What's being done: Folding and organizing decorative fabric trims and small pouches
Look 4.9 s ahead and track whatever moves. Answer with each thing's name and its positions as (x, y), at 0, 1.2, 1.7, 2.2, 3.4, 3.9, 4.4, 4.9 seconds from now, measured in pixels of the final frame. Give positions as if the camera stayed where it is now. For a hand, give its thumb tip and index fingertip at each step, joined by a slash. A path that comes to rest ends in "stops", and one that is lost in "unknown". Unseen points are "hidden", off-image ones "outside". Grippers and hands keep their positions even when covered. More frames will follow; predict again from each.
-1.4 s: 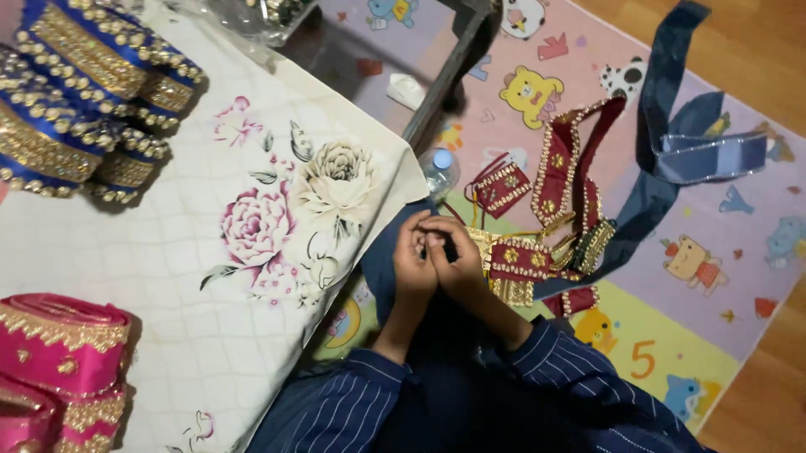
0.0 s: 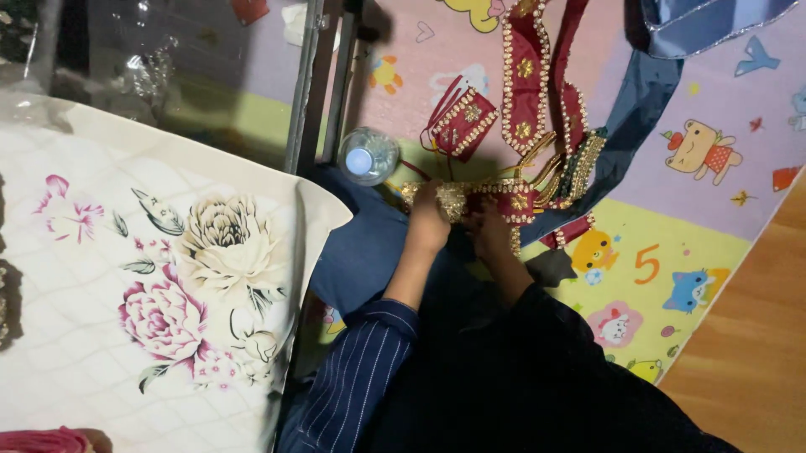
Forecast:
long maroon trim with gold beads and flowers: (539, 69) (539, 69) (539, 69) (549, 81) (481, 214) (401, 256) (422, 321) (376, 380)
left hand: (440, 208)/(443, 181) (456, 211)/(454, 188) (461, 207)/(456, 187) (463, 211)/(458, 198) (442, 280)/(422, 305) (283, 358)/(281, 317) outside/(291, 352) outside
right hand: (473, 228)/(474, 217) (485, 200)/(484, 208) (521, 138)/(519, 142) (488, 172)/(521, 160) (505, 179)/(482, 173) (501, 194)/(535, 163) (481, 341)/(516, 347) (445, 424)/(462, 414)

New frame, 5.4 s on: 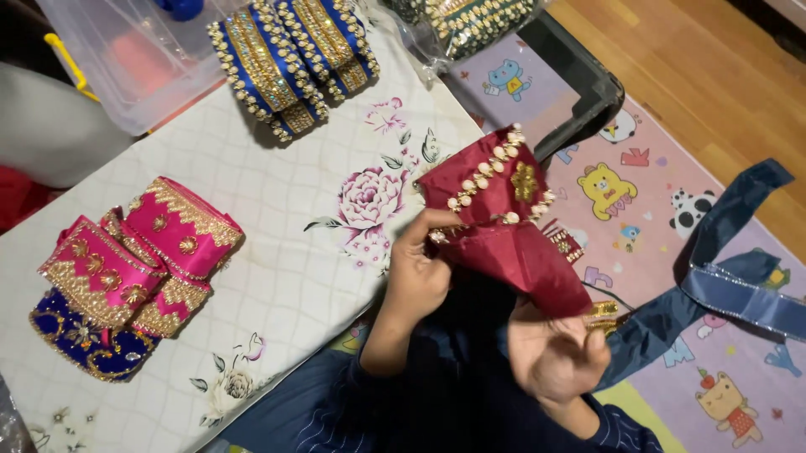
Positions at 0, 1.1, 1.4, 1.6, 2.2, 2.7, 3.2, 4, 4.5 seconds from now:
long maroon trim with gold beads and flowers: (501, 220) (385, 129) (358, 162) (357, 167) (359, 148) (365, 150) (363, 166) (346, 177) (377, 147)
left hand: (439, 265)/(462, 226) (323, 216)/(283, 200) (321, 226)/(302, 192) (323, 220)/(291, 182) (333, 224)/(298, 169) (302, 229)/(274, 181) (314, 231)/(293, 174) (302, 260)/(246, 218) (317, 222)/(317, 189)
right hand: (596, 335)/(552, 270) (425, 113)/(417, 97) (378, 113)/(384, 99) (373, 116)/(403, 90) (345, 221)/(329, 189) (362, 204)/(359, 137) (351, 241)/(335, 205) (317, 262)/(304, 240) (353, 201)/(364, 220)

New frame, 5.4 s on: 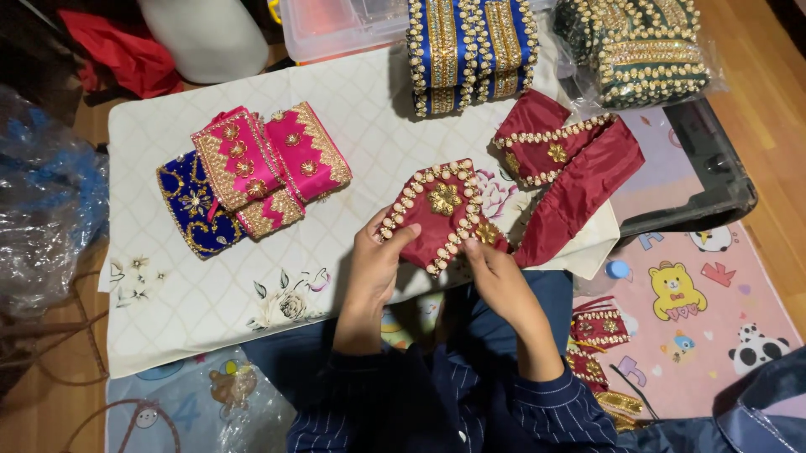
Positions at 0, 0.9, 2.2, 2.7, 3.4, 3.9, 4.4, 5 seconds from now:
long maroon trim with gold beads and flowers: (510, 195) (504, 182) (530, 185) (523, 181) (508, 215) (519, 185) (512, 184) (507, 173)
left hand: (425, 230)/(410, 201) (422, 235)/(406, 205) (451, 223)/(429, 194) (447, 222)/(437, 213) (428, 219)/(424, 241) (445, 235)/(439, 182) (441, 229)/(428, 211) (416, 245)/(431, 219)
right hand: (470, 242)/(458, 262) (465, 248)/(500, 170) (500, 219)/(496, 221) (455, 235)/(469, 239) (448, 303)/(452, 258) (471, 236)/(479, 262) (467, 234)/(466, 253) (476, 247)/(513, 200)

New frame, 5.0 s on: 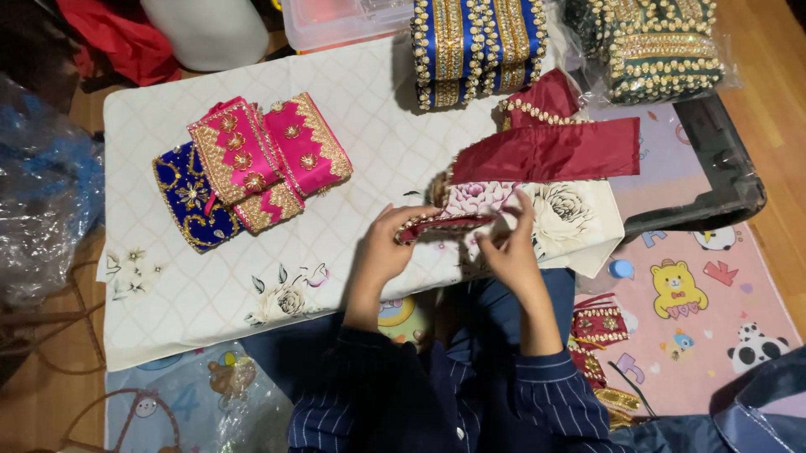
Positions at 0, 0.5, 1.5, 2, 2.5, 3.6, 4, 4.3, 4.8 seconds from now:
long maroon trim with gold beads and flowers: (516, 164) (517, 167) (502, 168) (505, 169) (500, 165) (506, 166) stops
left hand: (419, 236)/(436, 210) (420, 229)/(428, 218) (401, 232)/(395, 205) (380, 224)/(396, 214) (373, 212)/(380, 201) (407, 253)/(421, 223) (427, 253)/(417, 221) (405, 238)/(400, 226) (411, 246)/(408, 234)
right hand: (480, 239)/(520, 191) (468, 235)/(460, 219) (444, 226)/(438, 211) (445, 228)/(437, 231) (437, 244)/(432, 232) (441, 234)/(424, 201) (433, 219)/(433, 215) (431, 233)/(426, 203) (450, 238)/(431, 209)

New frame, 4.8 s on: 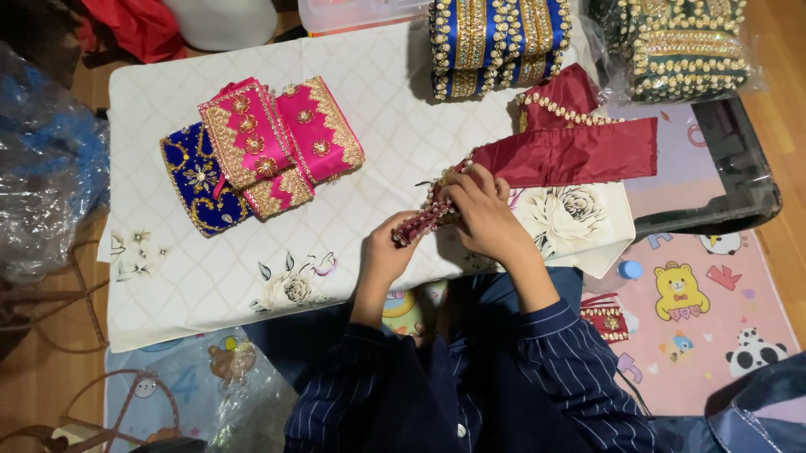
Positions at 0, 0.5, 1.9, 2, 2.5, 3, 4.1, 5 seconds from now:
long maroon trim with gold beads and flowers: (529, 157) (544, 161) (551, 161) (553, 162) (558, 162) (548, 164) (521, 175) (493, 172)
left hand: (423, 233)/(421, 221) (420, 224)/(417, 214) (433, 205)/(424, 199) (431, 203)/(425, 198) (458, 206)/(459, 211) (484, 213)/(489, 213) (475, 194)/(463, 182) (414, 188)/(432, 178)
right hand: (462, 227)/(445, 196) (462, 195)/(454, 187) (491, 185)/(501, 176) (488, 186)/(500, 172) (496, 183)/(519, 153) (489, 183)/(520, 151) (513, 195)/(542, 163) (475, 218)/(501, 166)

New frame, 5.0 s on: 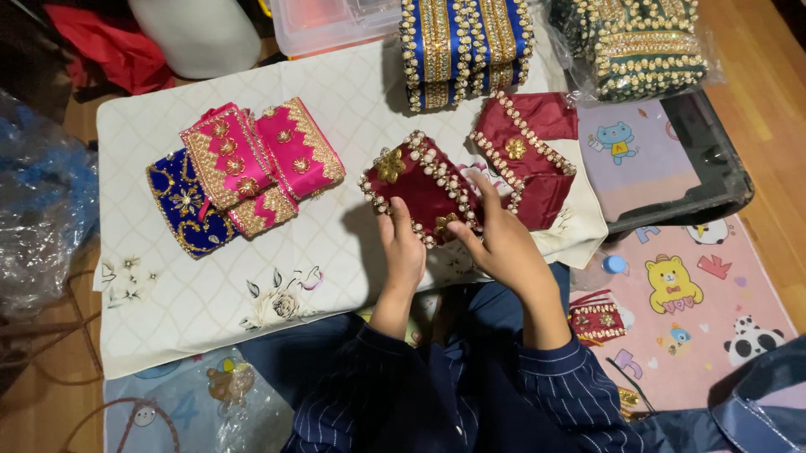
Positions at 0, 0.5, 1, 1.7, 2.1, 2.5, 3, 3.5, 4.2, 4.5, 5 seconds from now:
long maroon trim with gold beads and flowers: (466, 182) (468, 185) (493, 186) (493, 181) (495, 182) (501, 180) (483, 177) (466, 184) (474, 194) stops
left hand: (394, 205)/(412, 194) (416, 205)/(399, 191) (412, 235)/(395, 209) (413, 224)/(411, 203) (424, 224)/(414, 184) (411, 217)/(420, 200) (427, 215)/(413, 200) (413, 206)/(398, 194) (433, 201)/(435, 201) (433, 207)/(435, 184) (429, 220)/(363, 172)
right hand: (453, 227)/(472, 176) (466, 221)/(466, 189) (466, 222)/(446, 199) (453, 216)/(445, 198) (453, 211)/(443, 201) (482, 210)/(475, 195) (460, 213)/(466, 195) (428, 246)/(425, 197) (456, 185)/(489, 170) (462, 227)/(511, 189) (494, 233)/(471, 176)

